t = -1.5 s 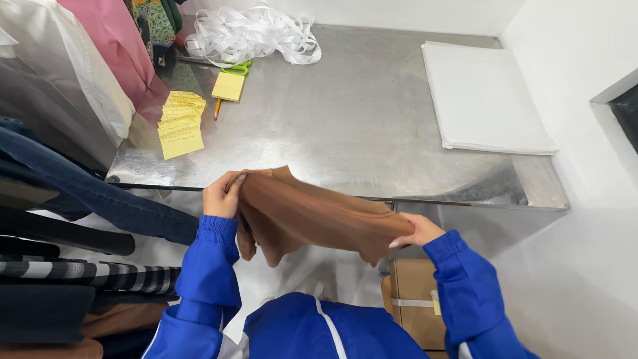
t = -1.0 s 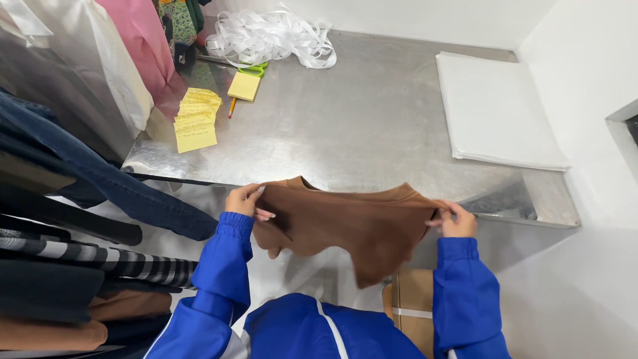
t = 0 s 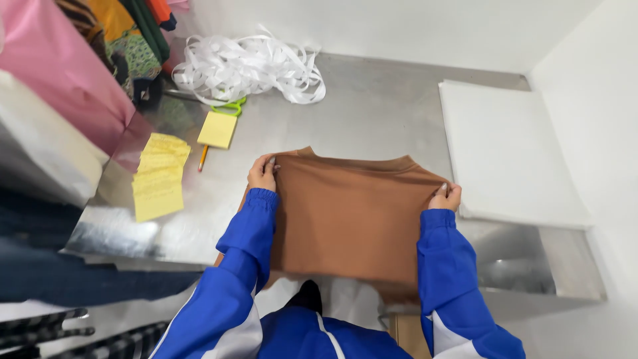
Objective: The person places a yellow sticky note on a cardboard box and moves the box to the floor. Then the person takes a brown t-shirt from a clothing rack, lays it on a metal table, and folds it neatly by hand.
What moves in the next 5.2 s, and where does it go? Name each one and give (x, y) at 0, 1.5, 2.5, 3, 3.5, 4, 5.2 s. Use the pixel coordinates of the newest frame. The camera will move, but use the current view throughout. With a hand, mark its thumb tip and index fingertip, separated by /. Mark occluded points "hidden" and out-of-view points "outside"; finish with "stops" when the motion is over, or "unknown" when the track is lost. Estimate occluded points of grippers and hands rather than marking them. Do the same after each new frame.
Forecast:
brown t-shirt: (347, 221) (342, 215) (352, 200) (342, 197) (337, 196) (351, 201) (352, 199)
left hand: (270, 160)/(276, 154) (305, 131)/(296, 128) (259, 199)/(242, 192) (199, 156)/(197, 161) (186, 134)/(185, 138) (195, 163)/(186, 155) (239, 133)/(229, 121)
right hand: (446, 184)/(445, 183) (378, 139)/(392, 127) (299, 171)/(305, 154) (292, 161)/(307, 153) (294, 159)/(310, 152) (256, 141)/(259, 127) (258, 134)/(257, 121)

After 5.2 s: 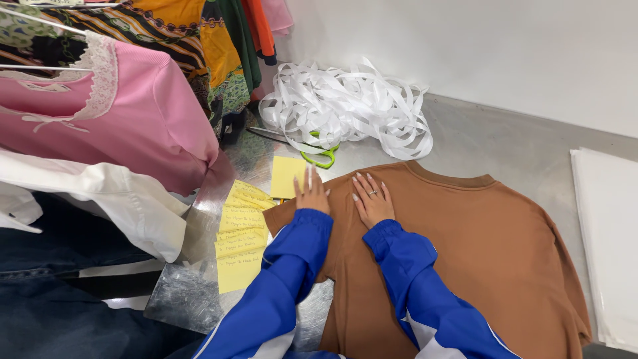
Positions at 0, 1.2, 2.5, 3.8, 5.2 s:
brown t-shirt: (444, 271) (444, 271) (444, 271) (444, 271) (401, 274)
left hand: (330, 188)/(319, 172) (363, 203)/(351, 183) (376, 205)/(365, 185) (339, 211)/(325, 194) (469, 276)/(447, 244)
right hand: (354, 196)/(353, 178) (362, 201)/(356, 182) (382, 187)/(391, 172) (364, 221)/(363, 203) (558, 315)/(569, 307)

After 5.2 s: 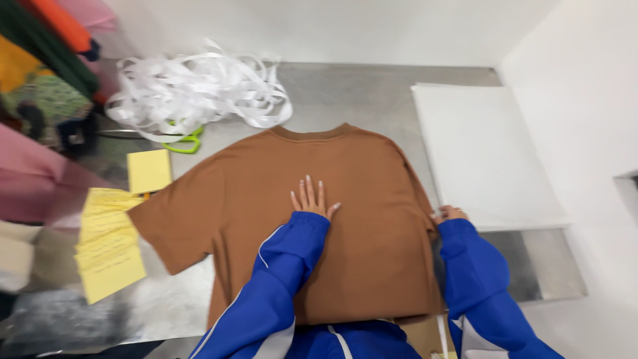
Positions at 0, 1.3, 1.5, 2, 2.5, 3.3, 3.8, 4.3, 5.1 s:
left hand: (339, 203)/(320, 183) (411, 209)/(406, 189) (411, 205)/(407, 186) (416, 208)/(413, 188) (432, 210)/(426, 186) (417, 199)/(417, 183) (423, 190)/(423, 174) (408, 175)/(407, 160) (392, 160)/(389, 145)
right hand: (432, 217)/(439, 209) (452, 192)/(458, 196) (441, 208)/(442, 203) (455, 208)/(460, 207) (461, 213)/(474, 208) (461, 180)/(468, 182) (428, 186)/(432, 181) (438, 202)/(450, 191) (402, 175)/(411, 160)

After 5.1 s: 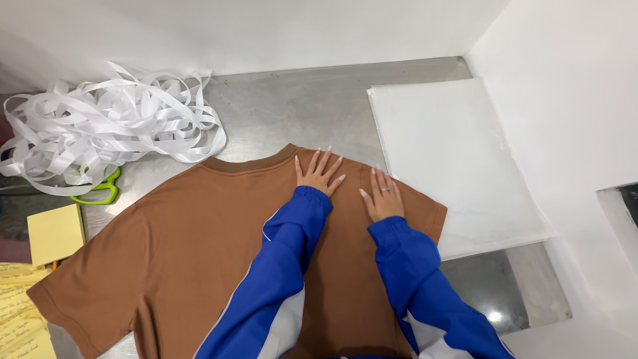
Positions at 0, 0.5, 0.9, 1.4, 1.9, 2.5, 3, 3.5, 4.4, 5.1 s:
brown t-shirt: (259, 267) (259, 267) (259, 267) (259, 267) (267, 266) (259, 273) (260, 276) (258, 273) (257, 277) (259, 282)
left hand: (345, 177)/(342, 158) (328, 194)/(317, 175) (288, 252)/(272, 234) (302, 306)/(282, 280) (344, 330)/(336, 301) (378, 307)/(380, 287) (401, 301)/(399, 273) (399, 305)/(397, 279) (408, 312)/(399, 279) (413, 356)/(408, 314)
right hand: (360, 192)/(370, 171) (395, 199)/(405, 180) (321, 259)/(332, 231) (397, 288)/(397, 278) (394, 272)/(395, 263) (389, 263)/(394, 261) (398, 258)/(399, 250) (387, 302)/(390, 299) (404, 316)/(405, 309) (402, 335)/(410, 327)

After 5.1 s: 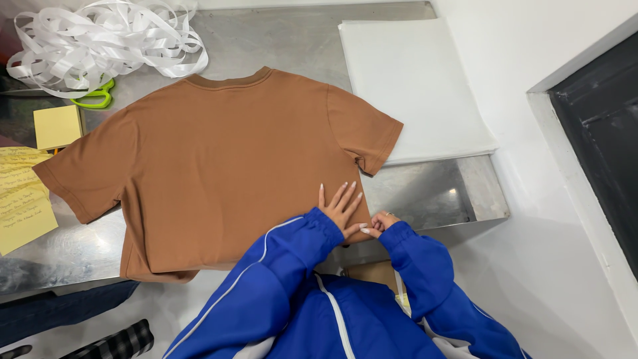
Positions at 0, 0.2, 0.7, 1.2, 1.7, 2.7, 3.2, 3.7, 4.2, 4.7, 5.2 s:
brown t-shirt: (237, 174) (239, 172) (238, 171) (238, 171) (238, 171) (237, 173) (243, 182) (260, 174) stops
left hand: (364, 225)/(362, 194) (365, 235)/(368, 207) (351, 226)/(353, 206) (250, 214)/(234, 200) (196, 229)/(174, 218) (152, 261)/(141, 266) (147, 269)/(139, 267) (131, 257)/(126, 263) (141, 249)/(136, 254) (138, 242)/(130, 241) (132, 231)/(126, 237)
right hand: (364, 231)/(371, 225) (369, 225)/(376, 225) (351, 218)/(348, 197) (342, 201)/(345, 181) (315, 198)/(334, 180) (199, 239)/(211, 210) (168, 253)/(173, 224) (222, 239)/(228, 210) (246, 233)/(257, 204) (247, 232)/(259, 203) (249, 228)/(260, 200)

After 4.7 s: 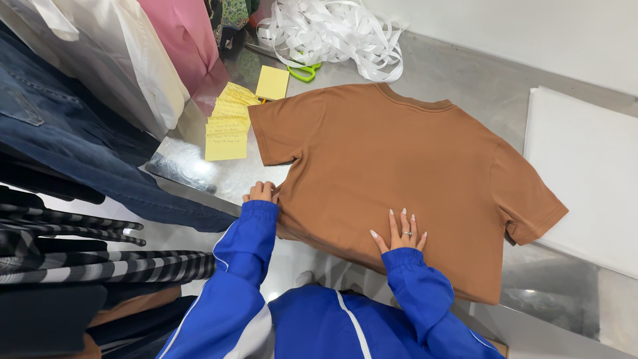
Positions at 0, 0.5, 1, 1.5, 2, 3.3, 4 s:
left hand: (277, 194)/(273, 190) (277, 183)/(270, 185) (282, 177)/(277, 179) (304, 159)/(302, 162) (296, 152)/(286, 154) (277, 206)/(272, 204) (269, 199)/(267, 206)
right hand: (372, 232)/(390, 212) (373, 230)/(390, 210) (378, 205)/(394, 207) (375, 206)/(389, 193) (374, 204)/(388, 191) (291, 185)/(297, 154) (291, 184)/(297, 155)

